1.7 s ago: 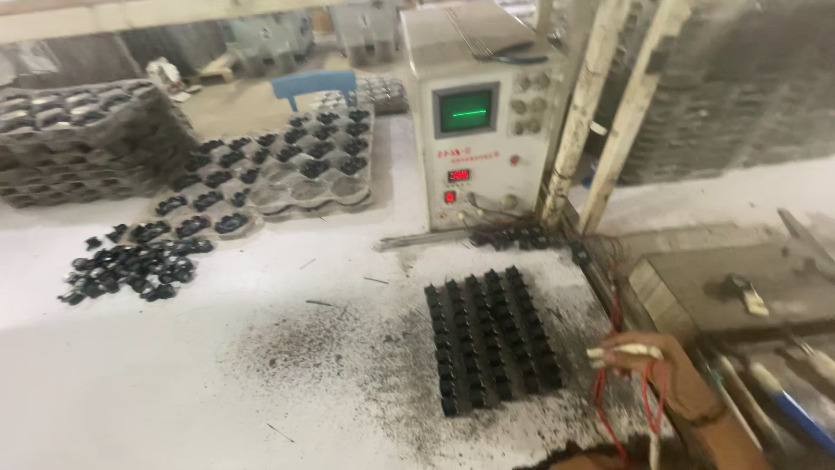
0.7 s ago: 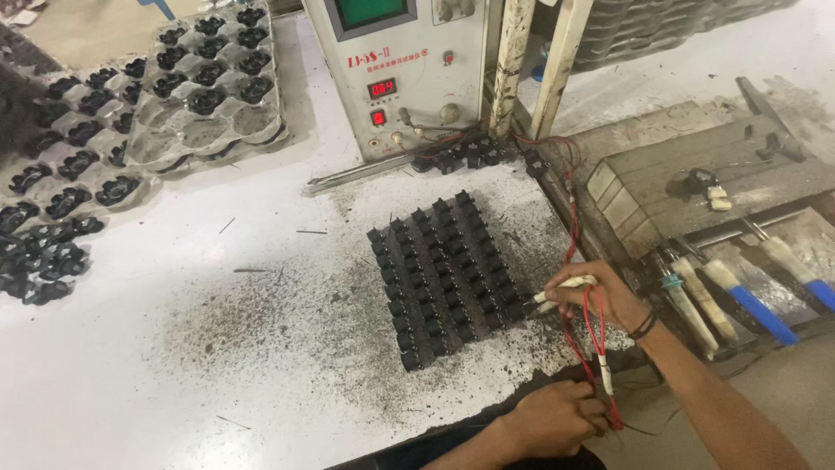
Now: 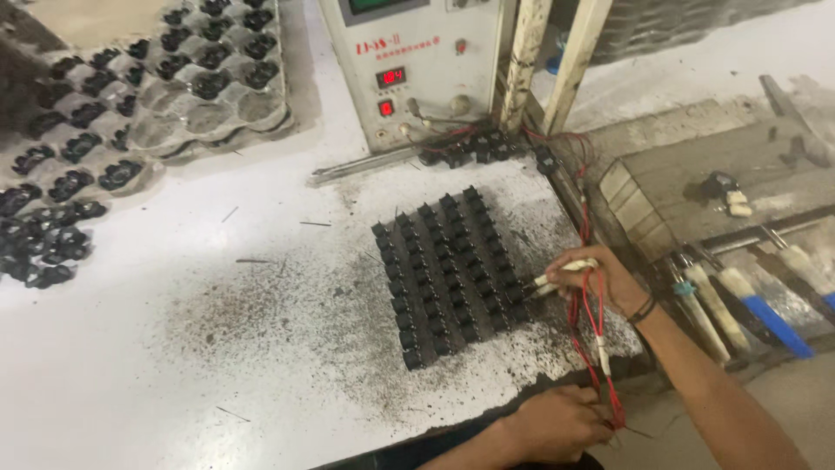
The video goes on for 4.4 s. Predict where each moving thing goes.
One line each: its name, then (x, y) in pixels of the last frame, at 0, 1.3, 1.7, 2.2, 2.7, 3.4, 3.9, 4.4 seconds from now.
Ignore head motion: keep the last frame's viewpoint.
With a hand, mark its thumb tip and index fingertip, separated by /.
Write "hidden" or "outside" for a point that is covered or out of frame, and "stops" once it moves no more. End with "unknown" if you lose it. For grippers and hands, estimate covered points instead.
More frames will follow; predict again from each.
white test probes with red leads: (568, 272) (551, 235) (551, 216) (542, 218) (535, 207) (529, 190) (523, 181) (513, 169)
left hand: (582, 445)/(599, 439) (592, 437)/(610, 425) (580, 437)/(599, 425) (585, 435)/(605, 423) (590, 427)/(608, 419) (589, 410)/(601, 398) (586, 389)/(598, 383) (586, 371)/(593, 366)
right hand: (549, 277)/(546, 275) (531, 241)/(527, 239) (533, 226)/(531, 223) (521, 221)/(519, 219) (512, 213)/(511, 212) (506, 193)/(505, 192) (498, 186)/(498, 186) (487, 172)/(487, 173)

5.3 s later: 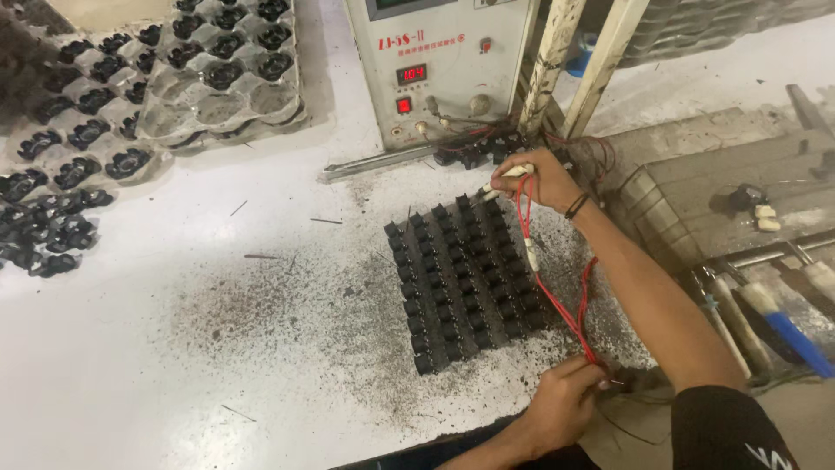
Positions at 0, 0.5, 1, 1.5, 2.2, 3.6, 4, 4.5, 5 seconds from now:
white test probes with red leads: (511, 175) (506, 190) (505, 176) (516, 189) (526, 212) (541, 245) (537, 248) (544, 264) (551, 284)
left hand: (593, 389)/(605, 379) (593, 393)/(608, 383) (596, 392)/(603, 383) (594, 395)/(608, 389) (594, 414)/(612, 400) (602, 441)/(619, 431) (603, 437)/(618, 430) stops
right hand: (487, 186)/(487, 183) (482, 196)/(483, 195) (481, 181)/(481, 179) (493, 196)/(494, 192) (504, 220)/(505, 214) (526, 257)/(525, 253) (524, 259)/(522, 254) (524, 273)/(523, 268) (533, 294)/(531, 286)

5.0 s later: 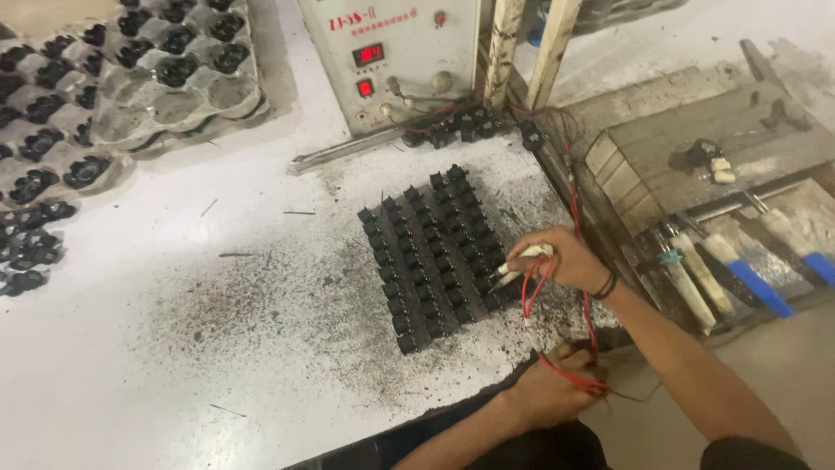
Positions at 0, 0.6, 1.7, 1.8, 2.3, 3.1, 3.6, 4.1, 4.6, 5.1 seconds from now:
white test probes with red leads: (528, 256) (541, 272) (518, 267) (512, 260) (506, 255) (496, 230) (499, 233) (487, 231) (494, 216) (480, 217)
right hand: (512, 268)/(510, 260) (523, 286)/(522, 279) (497, 285)/(495, 277) (497, 276)/(494, 270) (487, 270)/(486, 264) (480, 243)/(480, 238) (481, 247)/(481, 243) (472, 244)/(471, 240) (478, 233)/(476, 229) (464, 229)/(462, 225)

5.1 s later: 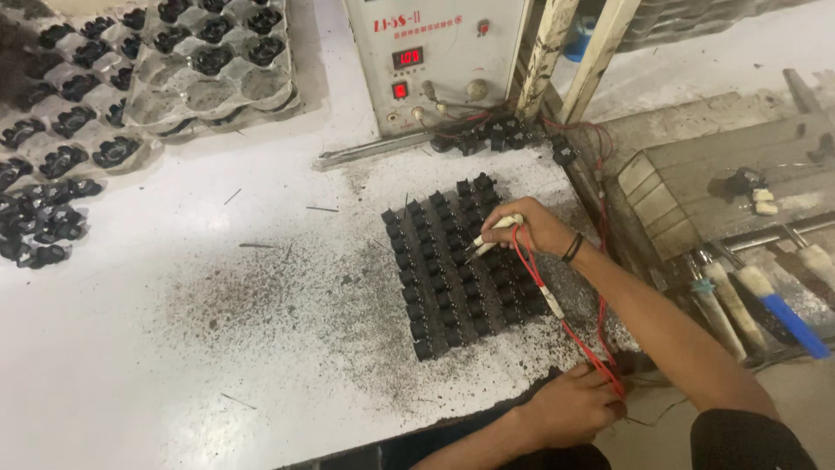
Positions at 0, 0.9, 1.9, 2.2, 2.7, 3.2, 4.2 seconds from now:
white test probes with red leads: (501, 227) (495, 212) (484, 185) (483, 186) (476, 175) (462, 182) (459, 196)
right hand: (484, 238)/(482, 234) (479, 222)/(479, 217) (467, 192)/(466, 191) (465, 196)/(464, 193) (457, 181)/(457, 180) (447, 191)/(448, 189) (443, 202)/(444, 199)

